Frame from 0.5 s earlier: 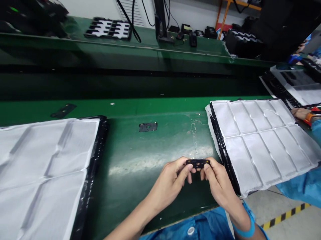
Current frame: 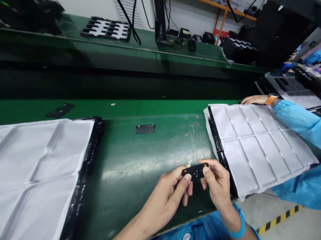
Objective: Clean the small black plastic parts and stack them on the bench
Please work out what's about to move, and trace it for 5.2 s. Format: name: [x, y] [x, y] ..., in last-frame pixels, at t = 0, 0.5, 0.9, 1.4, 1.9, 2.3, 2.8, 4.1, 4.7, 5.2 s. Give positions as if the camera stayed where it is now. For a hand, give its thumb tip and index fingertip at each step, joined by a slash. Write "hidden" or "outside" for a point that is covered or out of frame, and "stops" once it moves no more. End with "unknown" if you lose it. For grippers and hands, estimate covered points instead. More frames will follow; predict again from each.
small black plastic plate: [195, 171] [194, 177] [192, 178] [189, 183] [190, 190] [187, 190] [183, 191] [177, 194] [167, 181] [144, 129]
left hand: [194, 174]/[192, 190] [192, 181]/[191, 196] [189, 184]/[186, 198] [181, 178]/[176, 196] [184, 186]/[184, 200] [180, 184]/[180, 200] [175, 180]/[171, 199] [171, 187]/[166, 203] [156, 178]/[157, 184] [140, 129]/[142, 129]
right hand: [203, 166]/[197, 165] [202, 170]/[197, 173] [201, 168]/[198, 178] [195, 174]/[189, 177] [198, 181]/[190, 182] [196, 184]/[189, 184] [191, 187]/[184, 183] [185, 182]/[183, 191] [174, 179]/[172, 177] [180, 175]/[179, 172]

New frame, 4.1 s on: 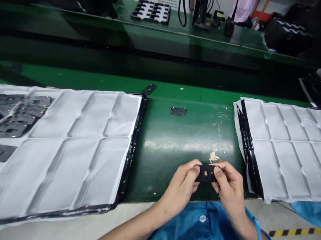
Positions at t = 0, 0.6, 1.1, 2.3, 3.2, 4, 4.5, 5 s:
small black plastic plate: [207, 173] [198, 160] [178, 111] [181, 111] stops
small black plastic plate: [149, 89] [149, 89] [149, 89] [235, 159] [238, 158] [233, 158] [233, 156] [234, 160]
left hand: [203, 166]/[197, 178] [191, 155]/[190, 160] [173, 111]/[174, 111] [219, 157]/[211, 166] [220, 160]/[216, 167] [218, 160]/[212, 166] [215, 155]/[211, 166] [217, 150]/[215, 151]
right hand: [215, 166]/[209, 173] [203, 160]/[200, 158] [207, 159]/[204, 156] [226, 151]/[215, 148] [226, 157]/[218, 155] [223, 158]/[214, 155] [224, 154]/[216, 154] [226, 157]/[217, 155]

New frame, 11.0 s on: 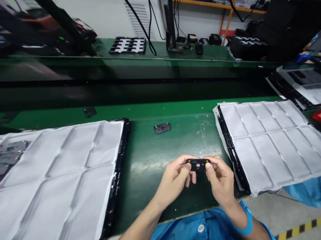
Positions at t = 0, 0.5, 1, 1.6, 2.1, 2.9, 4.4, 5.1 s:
small black plastic plate: [198, 165] [205, 156] [203, 158] [198, 158] [192, 154] [187, 156] [202, 170] [201, 170]
left hand: [193, 164]/[199, 162] [188, 165]/[200, 165] [179, 164]/[190, 162] [192, 161]/[195, 170] [188, 157]/[190, 165] [184, 160]/[187, 170] [198, 172]/[199, 187] [198, 174]/[198, 188]
right hand: [208, 164]/[202, 162] [214, 157]/[209, 153] [213, 158]/[207, 154] [206, 163]/[201, 154] [210, 163]/[198, 153] [210, 164]/[203, 148] [211, 165]/[205, 164] [210, 162]/[205, 166]

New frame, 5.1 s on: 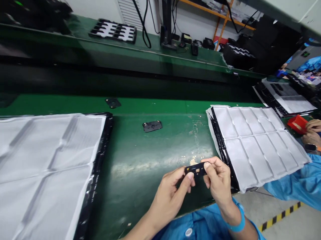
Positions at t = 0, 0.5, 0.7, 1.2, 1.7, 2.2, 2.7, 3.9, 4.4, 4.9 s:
small black plastic plate: [197, 170] [193, 172] [193, 172] [189, 176] [190, 176] [184, 175] [154, 132] stops
small black plastic plate: [113, 103] [113, 103] [113, 103] [113, 103] [113, 103] [113, 103] [113, 103] hidden [258, 165] [288, 182]
left hand: [193, 174]/[192, 189] [185, 168]/[184, 183] [186, 169]/[186, 182] [181, 168]/[182, 182] [184, 172]/[182, 186] [179, 173]/[176, 186] [150, 133]/[149, 133] unknown
right hand: [205, 162]/[199, 166] [201, 169]/[196, 167] [202, 168]/[197, 167] [197, 177]/[193, 172] [197, 166]/[192, 170] [192, 168]/[186, 169] [183, 164]/[183, 156] [184, 168]/[181, 164] [202, 166]/[203, 151] [223, 164]/[213, 163]

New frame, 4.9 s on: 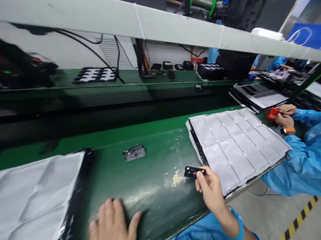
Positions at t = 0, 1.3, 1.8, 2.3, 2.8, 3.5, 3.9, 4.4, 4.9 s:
small black plastic plate: [195, 172] [132, 180] [141, 174] [145, 173] [145, 175] [134, 174] [131, 174] [137, 171] [141, 172]
left hand: [140, 207]/[123, 190] [165, 190]/[168, 206] [168, 186]/[170, 201] [169, 185]/[172, 200] [170, 185]/[172, 202] [164, 176]/[170, 183] [164, 175]/[169, 183] [167, 178]/[172, 181] [168, 179]/[173, 183]
right hand: [197, 170]/[193, 173] [176, 176]/[172, 185] [178, 176]/[175, 182] [179, 177]/[176, 182] [179, 176]/[176, 183] [177, 178]/[173, 184] [178, 179]/[171, 184] [179, 176]/[174, 184] [180, 176]/[177, 185]

